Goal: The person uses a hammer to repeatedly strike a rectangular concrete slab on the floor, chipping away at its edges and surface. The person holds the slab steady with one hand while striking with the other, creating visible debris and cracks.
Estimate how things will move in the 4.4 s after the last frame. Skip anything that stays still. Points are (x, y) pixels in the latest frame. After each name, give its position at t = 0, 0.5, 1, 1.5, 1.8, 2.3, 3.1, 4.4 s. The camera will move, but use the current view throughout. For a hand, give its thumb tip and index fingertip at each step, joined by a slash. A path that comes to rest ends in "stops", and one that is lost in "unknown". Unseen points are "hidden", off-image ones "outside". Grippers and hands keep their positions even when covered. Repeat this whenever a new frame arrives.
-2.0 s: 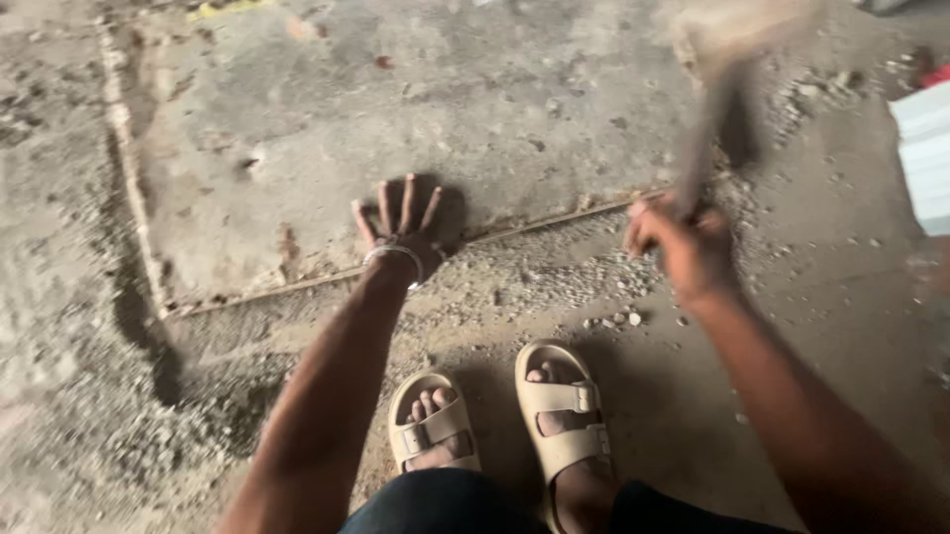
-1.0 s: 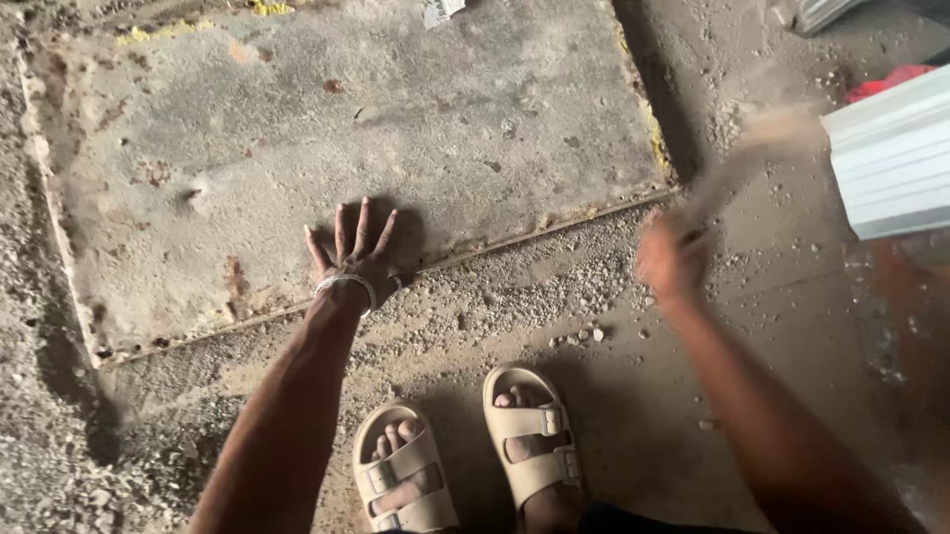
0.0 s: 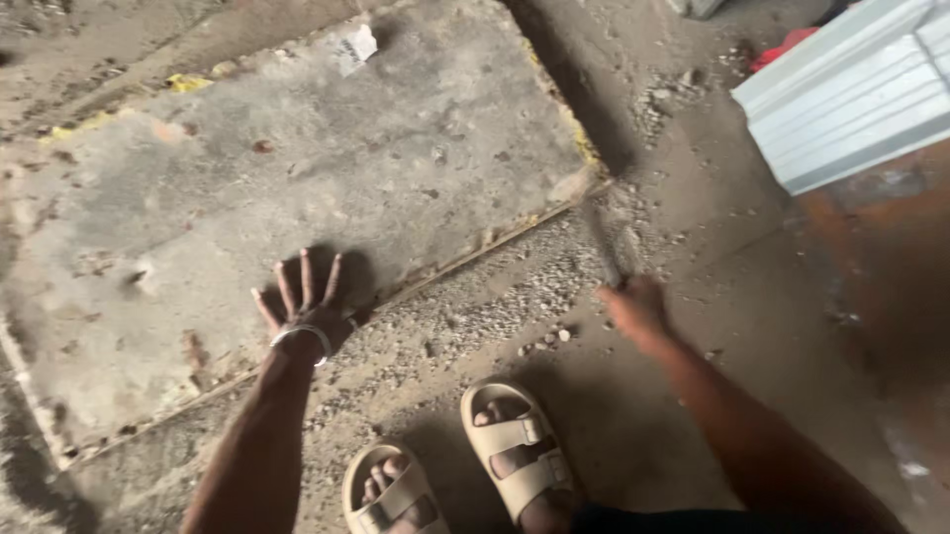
hammer with dark handle: (598, 234) (581, 219) (769, 59) (604, 169) (738, 86) (589, 172) (591, 160) (540, 254)
left hand: (371, 318)/(342, 260) (371, 314)/(336, 260) (367, 306)/(340, 253) (365, 310)/(333, 254) (365, 312)/(334, 255) (362, 317)/(330, 259) (383, 315)/(349, 257) (394, 327)/(346, 260)
right hand: (599, 286)/(617, 305) (585, 270)/(599, 284) (652, 148)/(663, 172) (596, 237)/(607, 246) (636, 158)/(644, 179) (570, 240)/(589, 254) (559, 245)/(592, 273) (558, 314)/(571, 317)

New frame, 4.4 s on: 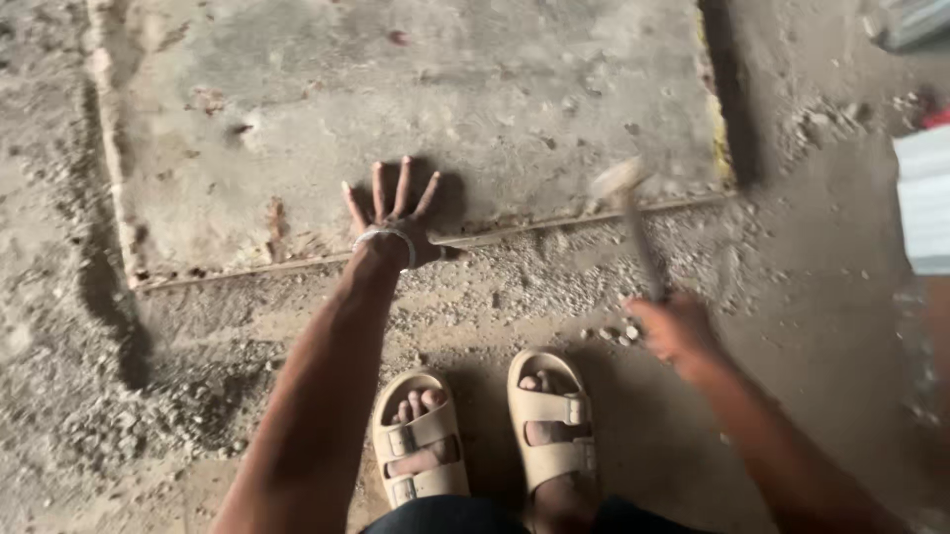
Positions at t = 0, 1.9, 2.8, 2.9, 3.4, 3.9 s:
hammer with dark handle: (640, 237) (575, 259) (562, 276) (578, 237) (561, 261) (793, 133)
left hand: (469, 262)/(442, 180) (469, 271)/(443, 177) (460, 283)/(433, 174) stops
right hand: (636, 303)/(648, 310) (603, 284)/(606, 311) (584, 332)/(609, 341) (597, 304)/(618, 316) (582, 299)/(605, 329) (667, 164)/(674, 189)

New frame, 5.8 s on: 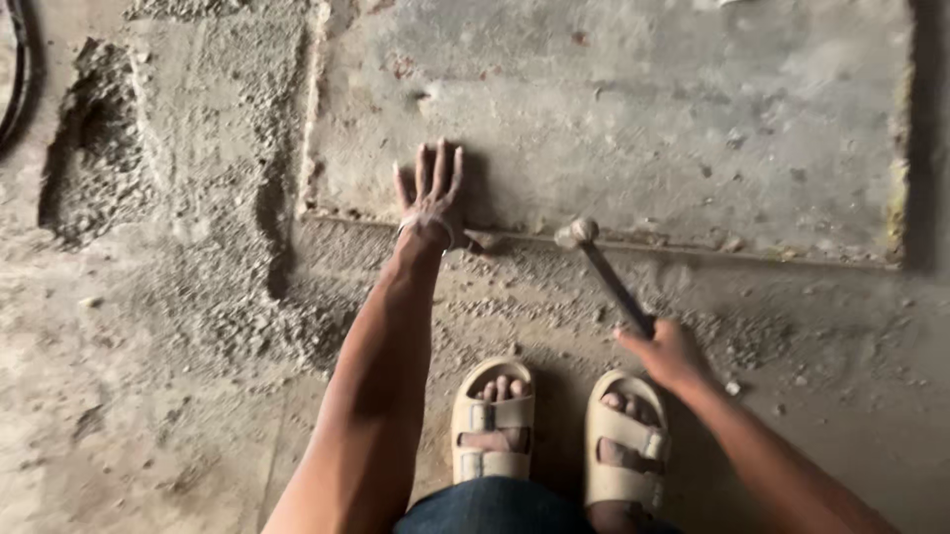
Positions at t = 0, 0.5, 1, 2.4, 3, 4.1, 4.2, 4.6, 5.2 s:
hammer with dark handle: (615, 280) (812, 196) (776, 129) (603, 193) (531, 253) (730, 202) (684, 203) (619, 148) (549, 238)
left hand: (480, 258)/(454, 147) (475, 259)/(458, 147) (464, 261)/(464, 151) (403, 179)/(381, 140) (407, 177)/(387, 141) (396, 187)/(396, 147) (395, 181)/(397, 147) (396, 184)/(392, 153) (401, 169)/(380, 140)
right hand: (614, 324)/(633, 342) (673, 224)/(667, 259) (685, 240)/(691, 261) (601, 291)/(622, 316) (555, 313)/(584, 336) (628, 211)/(624, 254) (592, 234)/(577, 280) (586, 271)/(610, 294) (573, 307)/(603, 329)

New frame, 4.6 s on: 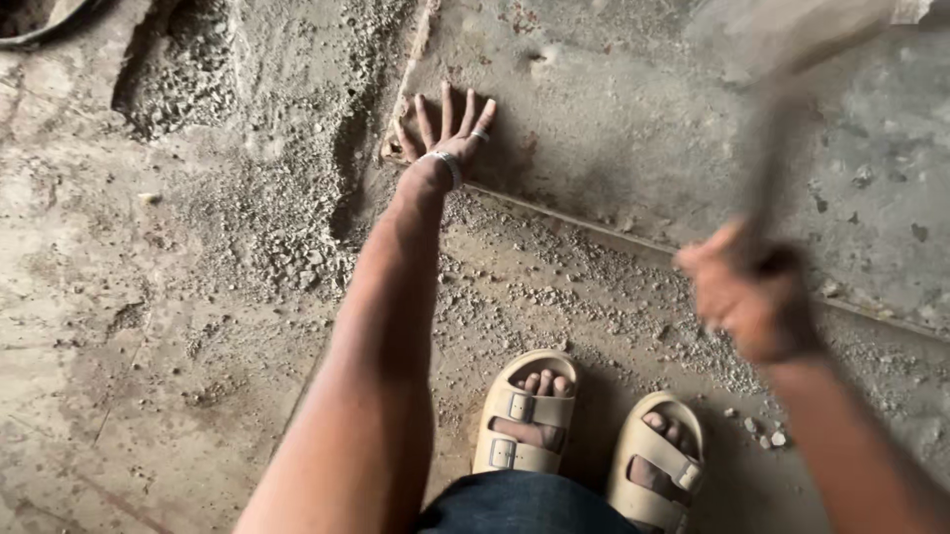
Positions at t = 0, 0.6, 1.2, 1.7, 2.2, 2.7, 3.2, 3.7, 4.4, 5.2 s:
hammer with dark handle: (775, 136) (642, 227) (688, 291) outside outside (752, 291) outside outside outside outside
left hand: (483, 142)/(484, 109) (495, 127)/(476, 92) (518, 123)/(466, 75) (624, 187)/(589, 101) (618, 234)/(618, 121) (623, 241)/(622, 124) (616, 236)/(617, 123) (617, 232)/(619, 118) (608, 234)/(622, 116) (604, 226)/(612, 108)
right hand: (697, 267)/(721, 297) (655, 303)/(683, 333) (675, 336)/(699, 364) (925, 292)/(884, 337) (896, 315)/(880, 344) (743, 349)/(746, 376) (930, 303)/(890, 337) outside outside outside

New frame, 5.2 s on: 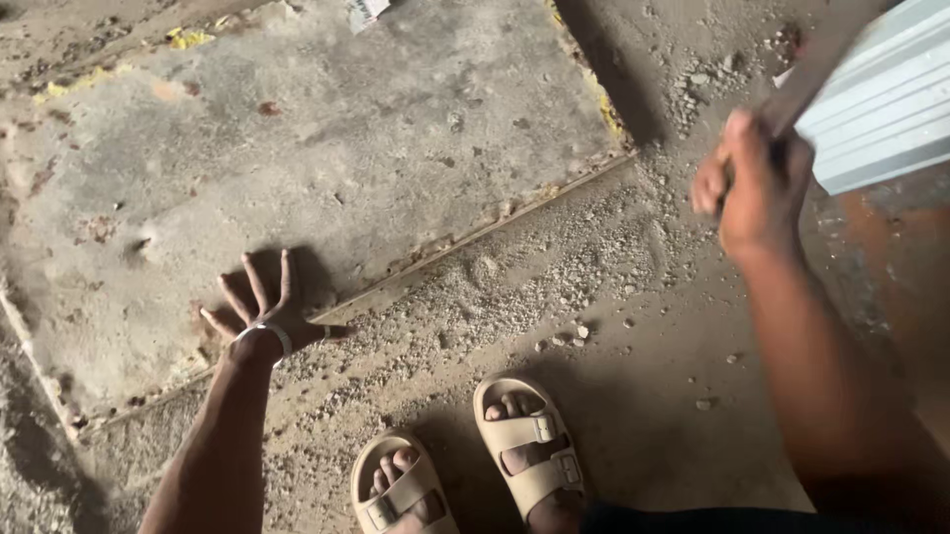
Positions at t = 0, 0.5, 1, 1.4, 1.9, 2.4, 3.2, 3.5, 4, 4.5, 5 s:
hammer with dark handle: (813, 67) (645, 200) (630, 201) (863, 57) (681, 167) (636, 164) (627, 144) outside (658, 125) (596, 77) (585, 85)
left hand: (356, 335)/(286, 253) (357, 331)/(291, 250) (350, 331)/(281, 253) (350, 329)/(281, 251) (343, 332)/(271, 255) (343, 331)/(270, 255) (346, 330)/(277, 247) (352, 331)/(280, 247) (351, 330)/(287, 250) (376, 290)/(348, 223) (416, 258)/(433, 218)
right hand: (735, 136)/(724, 175) (672, 233)/(673, 277) (647, 215)/(641, 266) (868, 103)/(785, 145) (689, 186)/(665, 229) (658, 174)/(655, 219) (635, 171)/(647, 211) (821, 13)/(784, 41) (639, 168)/(647, 189) (577, 119)/(600, 113) (569, 133)/(588, 133)

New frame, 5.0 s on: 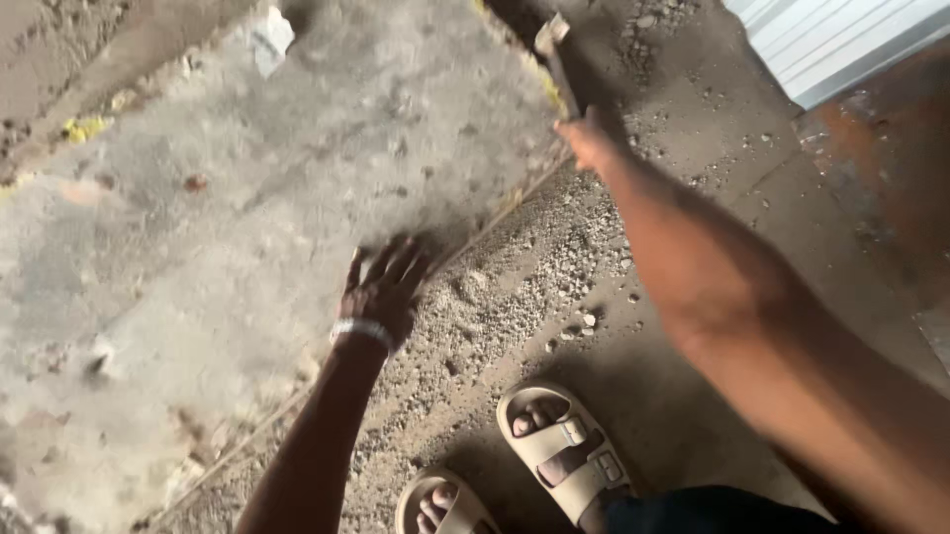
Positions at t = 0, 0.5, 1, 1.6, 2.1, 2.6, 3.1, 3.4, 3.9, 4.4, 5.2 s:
hammer with dark handle: (561, 74) (573, 254) (729, 155) (774, 130) (636, 115) (557, 227) (638, 102) (567, 154) (532, 143) outside (509, 22)
rectangular concrete slab: (249, 240) (198, 291) (217, 267) (206, 266) stops
left hand: (418, 298)/(427, 254) (483, 335)/(465, 272) (484, 338)/(456, 274) (490, 348)/(457, 280) (498, 346)/(464, 279) (500, 346)/(467, 281) (499, 345)/(467, 277) (501, 342)/(469, 276) (501, 346)/(470, 278) stops
right hand: (554, 128)/(576, 123) (562, 296)/(565, 300) (640, 239)/(653, 268) (749, 213)/(692, 234) (670, 193)/(662, 239) (592, 253)/(608, 293) (631, 177)/(610, 201) (596, 191)/(614, 238) (558, 152)/(560, 191) outside/(617, 8) (536, 49)/(552, 37)

